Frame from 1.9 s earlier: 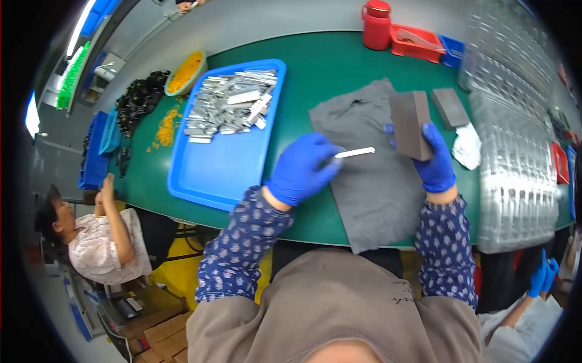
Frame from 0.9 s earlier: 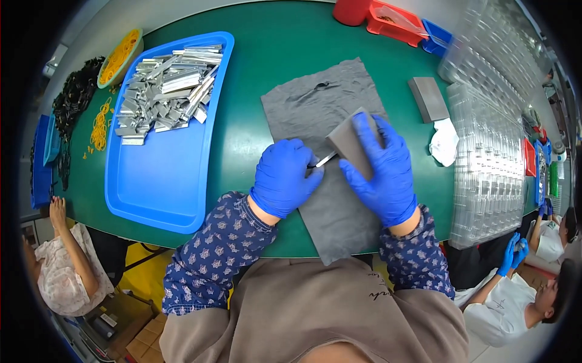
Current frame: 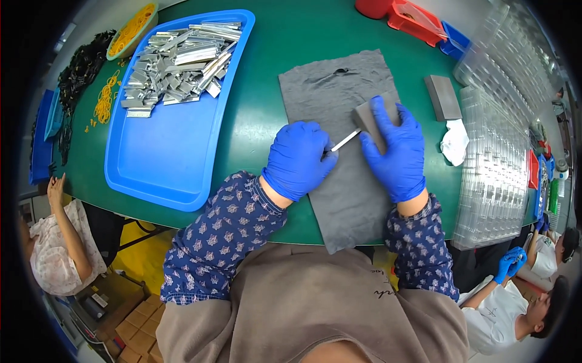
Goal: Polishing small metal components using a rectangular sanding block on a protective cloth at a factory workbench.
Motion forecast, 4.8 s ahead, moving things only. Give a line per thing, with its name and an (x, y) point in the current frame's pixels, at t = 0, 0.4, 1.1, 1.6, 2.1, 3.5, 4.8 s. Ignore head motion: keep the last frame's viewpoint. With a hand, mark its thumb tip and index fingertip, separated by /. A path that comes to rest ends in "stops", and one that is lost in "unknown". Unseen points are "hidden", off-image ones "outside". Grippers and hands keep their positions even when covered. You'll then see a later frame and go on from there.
dark grey sanding block: (378, 121) (375, 120) (412, 105) (406, 105) (358, 127) (394, 112) (353, 131)
small silver metal strip: (346, 141) (343, 140) (348, 134) (350, 126) (334, 140) (353, 139) (336, 147)
left hand: (334, 155)/(323, 153) (332, 153)/(322, 152) (321, 132)/(338, 114) (337, 138)/(329, 131) (333, 146)/(322, 144) (337, 158)/(331, 143) (336, 150)/(326, 149)
right hand: (360, 140)/(367, 101) (361, 135)/(373, 97) (429, 104)/(408, 88) (420, 101)/(406, 85) (355, 141)/(368, 100) (388, 121)/(403, 91) (349, 147)/(358, 107)

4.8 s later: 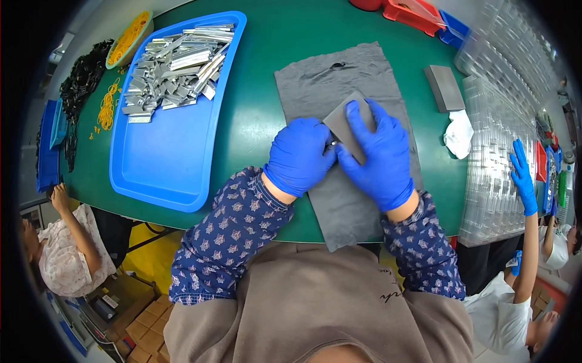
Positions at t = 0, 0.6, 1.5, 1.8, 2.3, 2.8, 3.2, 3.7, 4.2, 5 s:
dark grey sanding block: (350, 125) (354, 123) (403, 90) (401, 89) (378, 101) (354, 117) (395, 100) (359, 112) (397, 100) (380, 124)
small silver metal strip: (334, 142) (337, 139) (352, 127) (361, 123) (337, 127) (333, 140) (343, 130) (334, 135) (349, 137) (346, 139)
left hand: (335, 146)/(325, 145) (335, 145)/(325, 145) (343, 117)/(363, 111) (343, 131)/(344, 122) (332, 140)/(320, 137) (337, 140)/(327, 138) (336, 142)/(326, 140) (335, 141)/(326, 138) (329, 149)/(323, 141) (327, 145)/(326, 144)
right hand: (348, 142)/(354, 100) (359, 133)/(368, 92) (392, 99)/(416, 73) (389, 100)/(411, 73) (369, 117)/(389, 79) (356, 130)/(361, 90) (379, 117)/(394, 82) (355, 129)/(360, 91) (390, 112)/(406, 78) (370, 144)/(374, 105)

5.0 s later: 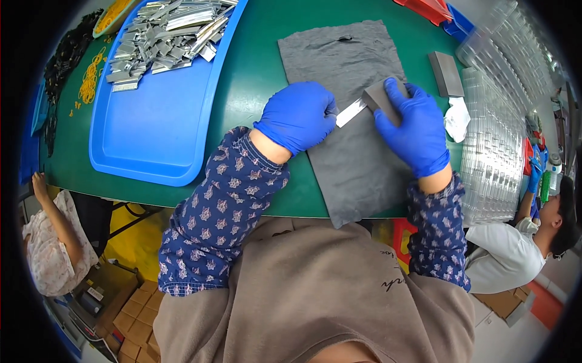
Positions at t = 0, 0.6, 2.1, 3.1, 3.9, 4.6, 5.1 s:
dark grey sanding block: (387, 102) (379, 107) (422, 127) (367, 126) (353, 162) (368, 133) (370, 129)
left hand: (330, 117)/(328, 117) (331, 118)/(327, 111) (359, 93)/(351, 83) (372, 97)/(359, 84) (371, 100)/(358, 84) (367, 96)/(354, 82) (366, 96)/(354, 87)
right hand: (374, 120)/(382, 83) (369, 127)/(374, 88) (416, 141)/(435, 105) (360, 149)/(375, 110) (357, 183)/(359, 137) (366, 159)/(370, 115) (365, 154)/(375, 113)

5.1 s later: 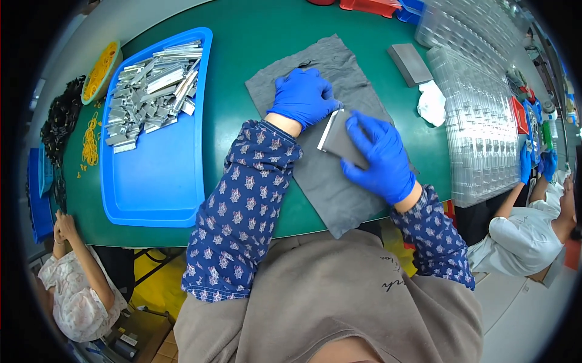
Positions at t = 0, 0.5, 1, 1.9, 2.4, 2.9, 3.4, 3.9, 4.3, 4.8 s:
dark grey sanding block: (346, 139) (343, 157) (345, 141) (397, 132) (395, 132) (363, 124) (357, 139) (352, 153) (357, 133) (348, 163)
small silver metal strip: (328, 130) (327, 130) (325, 130) (321, 129) (333, 138) (336, 141) (337, 140) (337, 138) (335, 143) (338, 137)
right hand: (348, 164)/(346, 124) (347, 171)/(344, 133) (347, 166)/(344, 127) (404, 138)/(399, 109) (400, 140)/(396, 109) (365, 144)/(363, 106) (361, 158)/(355, 122) (359, 167)/(349, 130) (360, 159)/(350, 122) (354, 179)/(348, 141)

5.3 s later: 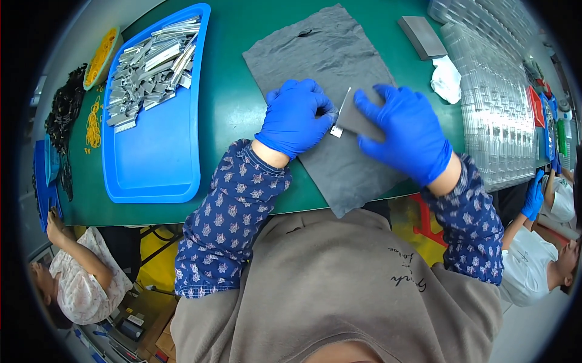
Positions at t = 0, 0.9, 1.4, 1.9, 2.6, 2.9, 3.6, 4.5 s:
dark grey sanding block: (362, 114) (386, 69) (396, 63) stops
small silver metal strip: (342, 113) (345, 113) (345, 111) (344, 111) (341, 105) (341, 103) (324, 56) (316, 52)
left hand: (331, 119)/(327, 116) (332, 121)/(327, 117) (333, 127)/(328, 114) (321, 128)/(329, 99) (318, 121)/(322, 96) (315, 113)/(316, 101) (303, 77)/(301, 65) (159, 73)/(154, 61)
right hand: (367, 138)/(359, 98) (387, 84)/(389, 52) (393, 77)/(404, 48) stops

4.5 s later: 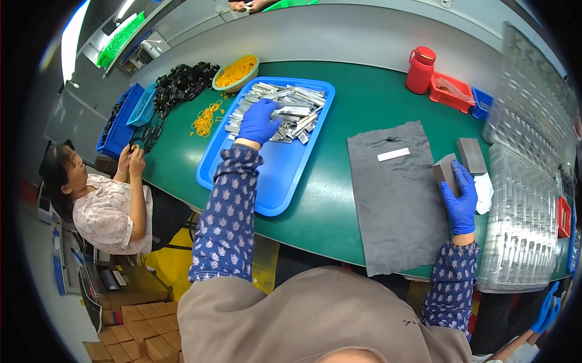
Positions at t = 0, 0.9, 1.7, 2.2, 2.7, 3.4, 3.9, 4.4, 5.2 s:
dark grey sanding block: (448, 175) (448, 175) (446, 176) (408, 194) (426, 178) (435, 176) (446, 176) (448, 171) (443, 176)
small silver metal strip: (294, 111) (288, 114) (404, 196) (393, 203) (404, 194) (406, 193) (405, 194) (401, 193) (400, 191)
left hand: (280, 118)/(280, 106) (278, 123)/(277, 119) (389, 207)/(382, 202) (392, 207)/(383, 205) (393, 207)/(385, 206) (391, 206)/(385, 204) (390, 207)/(382, 205) (395, 187)/(405, 182) (388, 203)/(380, 199)
right hand: (443, 185)/(453, 163) (445, 186)/(455, 164) (438, 186)/(450, 163) (408, 203)/(419, 174) (414, 196)/(425, 166) (427, 188)/(437, 160) (436, 186)/(448, 162) (442, 179)/(456, 159) (433, 185)/(449, 160)

